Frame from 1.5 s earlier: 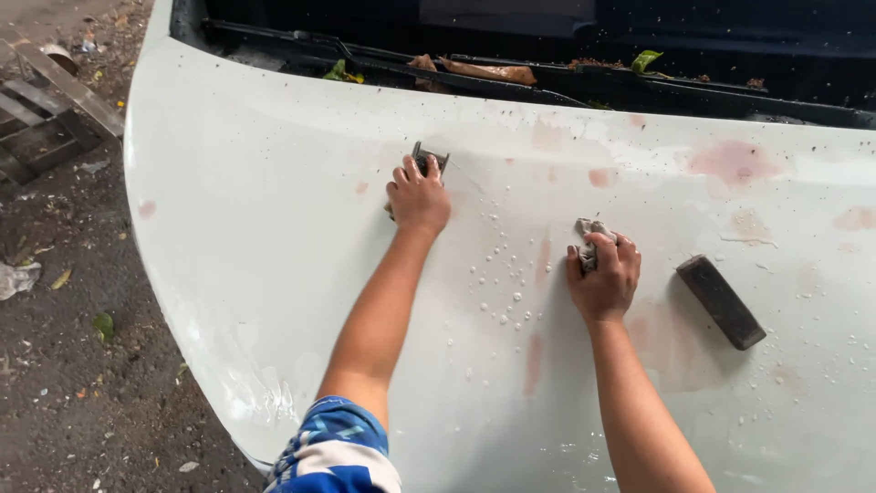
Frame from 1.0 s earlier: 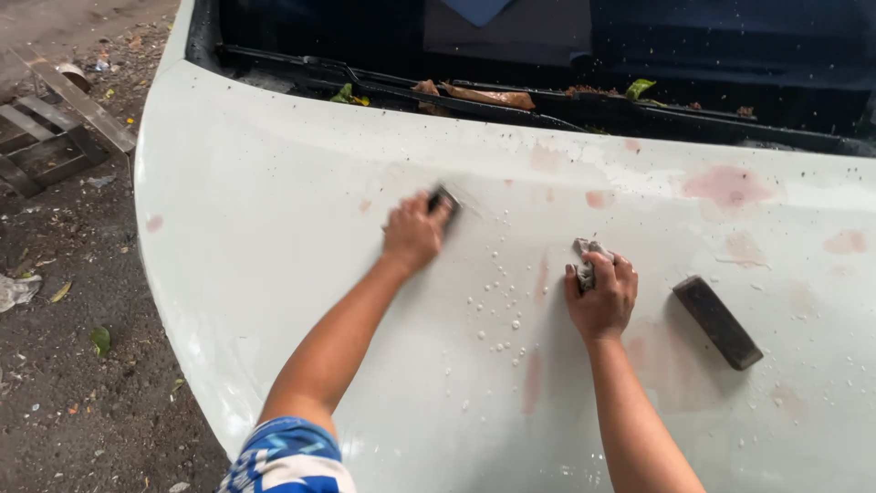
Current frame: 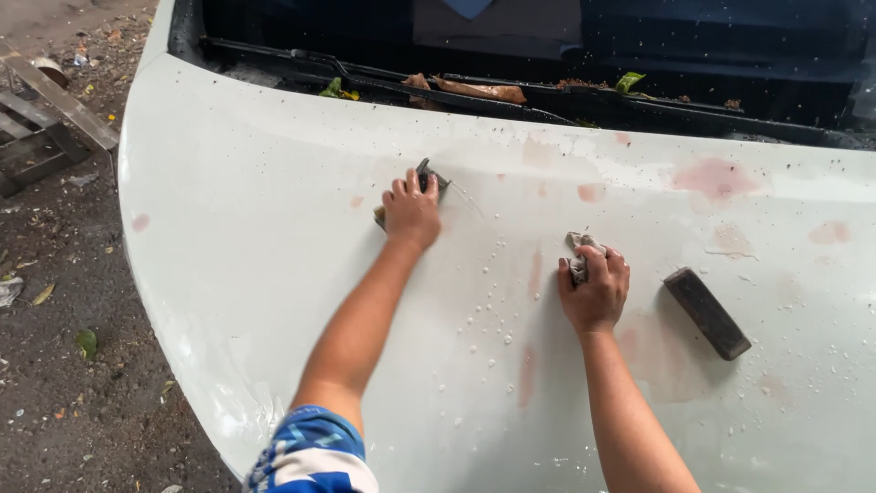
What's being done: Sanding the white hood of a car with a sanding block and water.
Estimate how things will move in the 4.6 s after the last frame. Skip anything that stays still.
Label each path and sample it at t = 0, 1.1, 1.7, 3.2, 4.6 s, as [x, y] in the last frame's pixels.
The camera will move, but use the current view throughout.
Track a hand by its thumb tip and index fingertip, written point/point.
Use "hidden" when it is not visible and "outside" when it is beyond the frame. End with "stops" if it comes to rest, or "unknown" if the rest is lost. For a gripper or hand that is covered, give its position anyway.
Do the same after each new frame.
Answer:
black sanding block wrapped in sandpaper: [419, 192] [435, 206] [451, 215] [444, 217] [408, 186]
left hand: [431, 209]/[437, 180] [450, 213]/[437, 186] [451, 219]/[455, 194] [443, 224]/[448, 199] [452, 225]/[432, 190]

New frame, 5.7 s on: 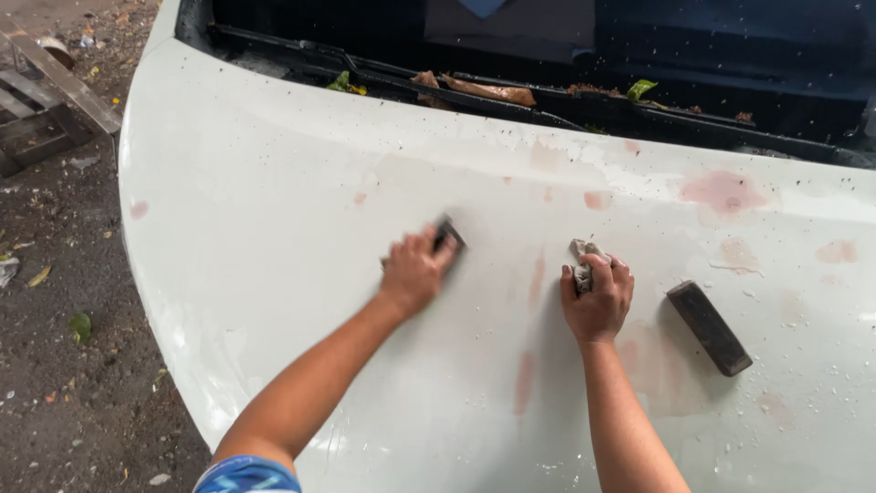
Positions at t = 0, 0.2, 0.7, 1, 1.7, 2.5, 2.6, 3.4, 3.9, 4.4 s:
black sanding block wrapped in sandpaper: [437, 245] [402, 195] [447, 218] [454, 233] [455, 248] [454, 320] [454, 320] [454, 320] [463, 336] [324, 415]
wet grey rag: [584, 263] [583, 264] [585, 267] [585, 267] [593, 259] [593, 261] [593, 260] [592, 260] [597, 263] [613, 256]
left hand: [427, 249]/[438, 227] [424, 218]/[425, 194] [454, 231]/[473, 216] [444, 228]/[463, 221] [460, 270]/[477, 249] [505, 247]/[484, 201] [513, 268]/[501, 220] [476, 237]/[455, 193] [473, 333]/[466, 271] [351, 439]/[319, 399]
right hand: [569, 269]/[586, 259] [569, 270]/[585, 259] [569, 271]/[585, 260] [570, 269]/[586, 259] [576, 267]/[592, 256] [577, 267]/[593, 255] [577, 267]/[593, 256] [578, 267]/[594, 255] [579, 269]/[595, 258] [591, 250]/[610, 232]

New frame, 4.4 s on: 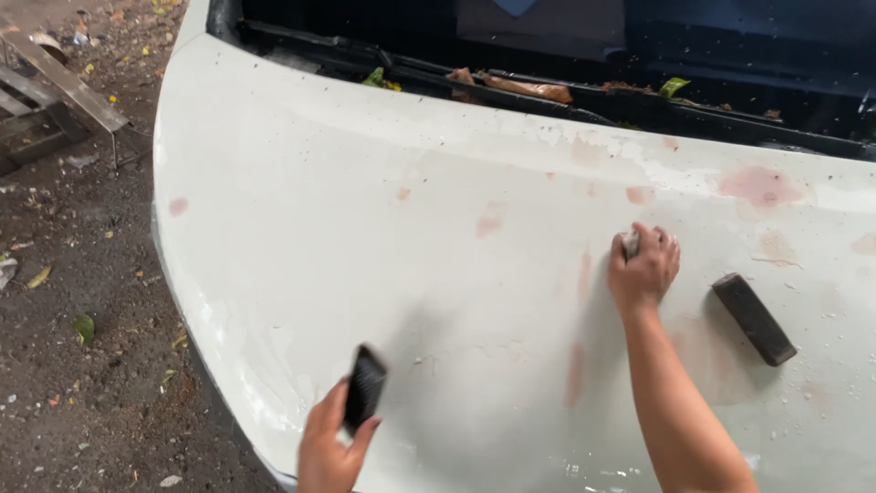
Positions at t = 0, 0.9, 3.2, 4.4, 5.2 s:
black sanding block wrapped in sandpaper: [363, 390] [328, 477] hidden hidden [824, 464]
wet grey rag: [632, 244] [578, 281] outside [843, 449] outside
left hand: [378, 420]/[346, 381] outside/[321, 448] unknown
right hand: [611, 238]/[630, 220] [556, 298]/[562, 275] outside outside outside

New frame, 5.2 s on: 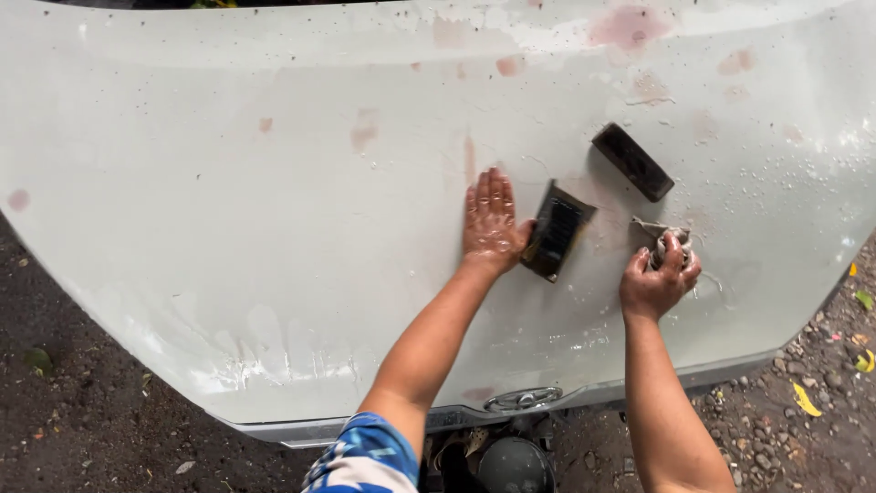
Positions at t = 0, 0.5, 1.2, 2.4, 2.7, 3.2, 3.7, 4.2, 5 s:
black sanding block wrapped in sandpaper: [557, 230] [557, 230] [551, 235] [558, 241] [478, 256] [421, 191] [442, 148] [426, 222] [433, 224]
wet grey rag: [669, 248] [673, 217] [576, 156] stops
left hand: [529, 218]/[498, 174] [460, 213]/[420, 168] [465, 184]/[423, 143] [468, 215]/[449, 161] [432, 226]/[415, 171] [368, 227]/[335, 177] stops
right hand: [643, 253]/[670, 235] [671, 214]/[691, 197] [535, 241]/[585, 224] [541, 265]/[547, 234] [473, 280]/[470, 250] [418, 204]/[411, 187] [430, 185]/[426, 159] [425, 226]/[420, 202] [437, 226]/[430, 202]

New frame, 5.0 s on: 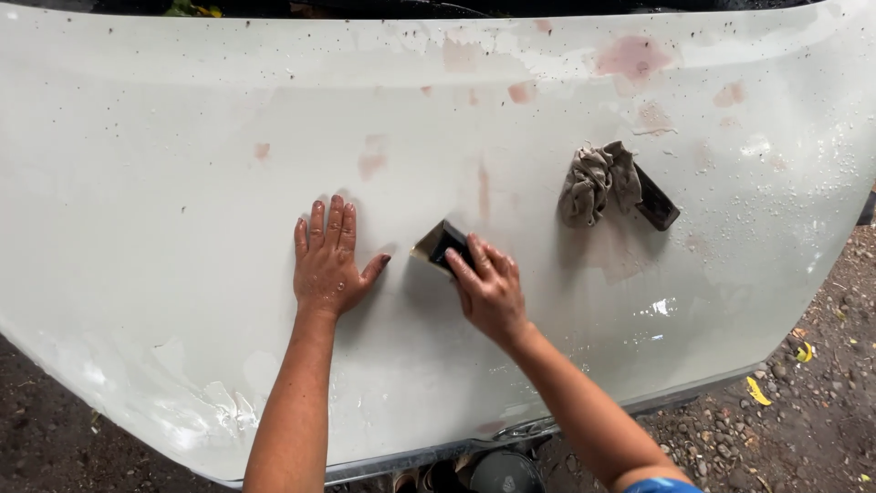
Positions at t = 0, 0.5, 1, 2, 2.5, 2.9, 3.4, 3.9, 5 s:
black sanding block wrapped in sandpaper: [449, 251] [476, 174] [488, 161] [477, 242] [445, 197] [475, 177] [546, 280] [571, 292] [570, 291]
left hand: [388, 256]/[349, 205] [389, 257]/[350, 206] [388, 256]/[351, 205] [388, 254]/[350, 204] [381, 251]/[348, 202] [371, 242]/[347, 199] [392, 228]/[352, 188] [560, 167]/[527, 121] [486, 144]/[450, 106]
right hand: [461, 256]/[454, 232] [471, 211]/[471, 184] [481, 193]/[484, 166] [490, 245]/[494, 220] [442, 227]/[438, 203] [469, 204]/[471, 181] [539, 304]/[543, 277] [562, 317]/[574, 285] [560, 318]/[572, 288]

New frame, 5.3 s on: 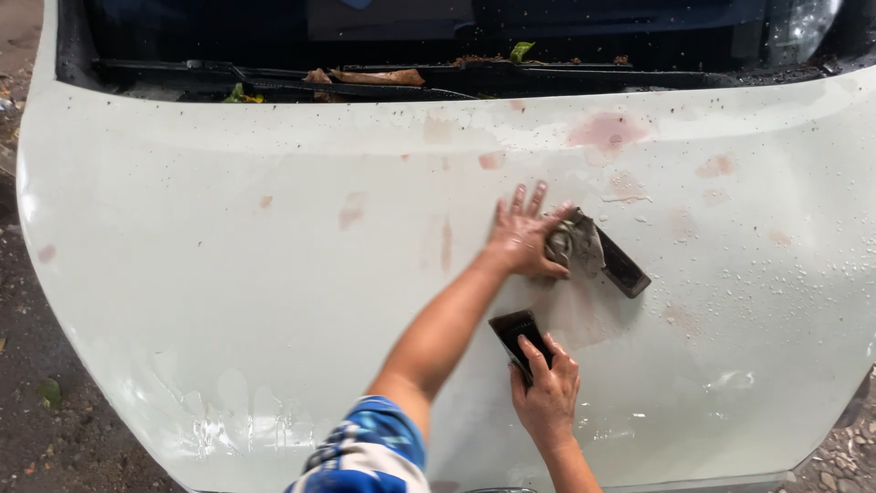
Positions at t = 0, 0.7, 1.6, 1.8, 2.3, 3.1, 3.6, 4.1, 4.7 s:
black sanding block wrapped in sandpaper: [521, 341] [451, 230] [444, 152] [446, 156] [440, 149] [444, 150] [457, 146] [429, 142] [435, 149]
wet grey rag: [569, 242] [438, 198] [298, 224] stops
left hand: [566, 275]/[564, 199] [429, 205]/[419, 178] [315, 243]/[274, 199] stops
right hand: [514, 368]/[523, 338] [445, 253]/[433, 230] [431, 161]/[423, 142] [435, 163]/[429, 146] [428, 164]/[420, 142] [439, 152]/[434, 142] [438, 154]/[434, 139] [423, 162]/[417, 141] [426, 156]/[424, 143]

